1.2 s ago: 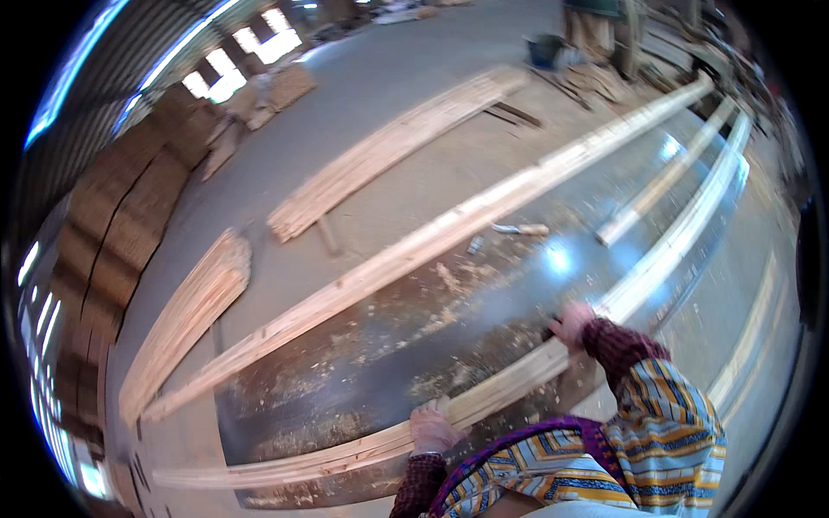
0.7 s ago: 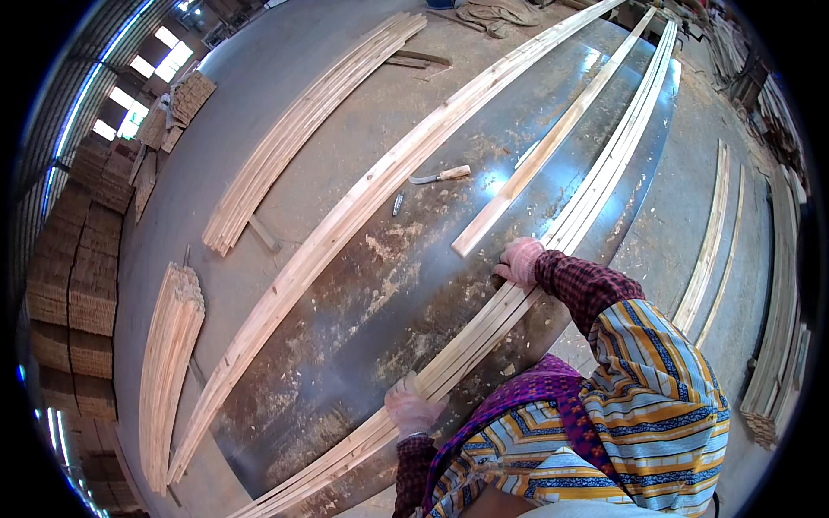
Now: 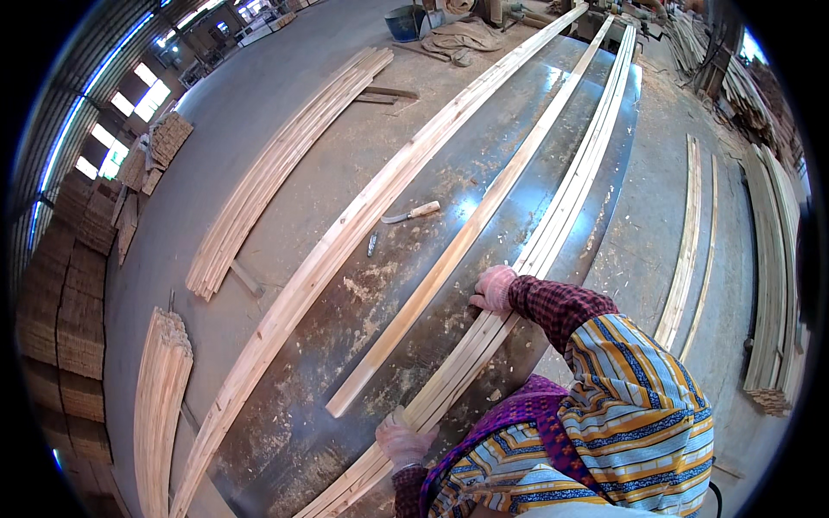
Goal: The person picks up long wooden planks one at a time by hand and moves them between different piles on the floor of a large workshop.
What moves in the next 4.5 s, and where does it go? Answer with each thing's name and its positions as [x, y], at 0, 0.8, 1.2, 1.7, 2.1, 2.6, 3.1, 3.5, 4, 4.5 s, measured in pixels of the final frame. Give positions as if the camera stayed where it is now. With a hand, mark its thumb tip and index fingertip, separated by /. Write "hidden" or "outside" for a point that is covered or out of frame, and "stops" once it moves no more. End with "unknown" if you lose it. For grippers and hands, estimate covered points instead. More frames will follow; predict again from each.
bundle of long pale wooden planks: [471, 350] [472, 352] [472, 351] [472, 352] [472, 354] [490, 340] [498, 334] [498, 331] [495, 334] [465, 380]
single long thin wooden plank: [503, 185] [503, 185] [503, 185] [503, 185] [408, 271] [419, 243] [425, 229] [422, 250] [412, 247] [306, 328]
right hand: [473, 299]/[488, 295] [471, 300]/[488, 296] [471, 300]/[488, 296] [472, 300]/[488, 295] [440, 300]/[431, 286] [456, 277]/[440, 266] [466, 262]/[453, 252] [478, 245]/[461, 239] [465, 267]/[451, 262] [420, 331]/[411, 324]

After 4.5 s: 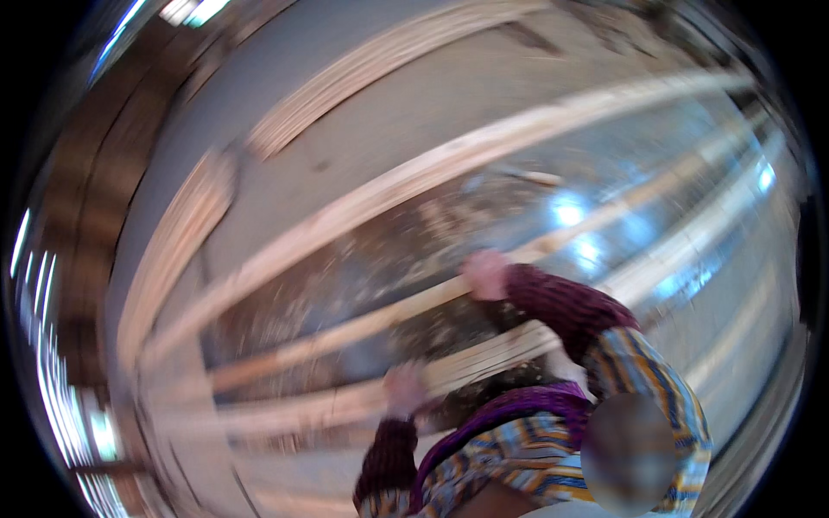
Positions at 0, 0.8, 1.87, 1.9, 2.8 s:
bundle of long pale wooden planks: [490, 357] [478, 351] [524, 335] [526, 336] [509, 363]
single long thin wooden plank: [434, 297] [411, 397] hidden hidden hidden
left hand: [430, 389]/[415, 360] [448, 385]/[426, 347] [431, 385]/[418, 346] [432, 384]/[419, 347] [410, 415]/[365, 403]
right hand: [481, 291]/[476, 279] [532, 308]/[537, 297] [552, 353]/[529, 307] [553, 354]/[529, 308] [549, 354]/[542, 346]

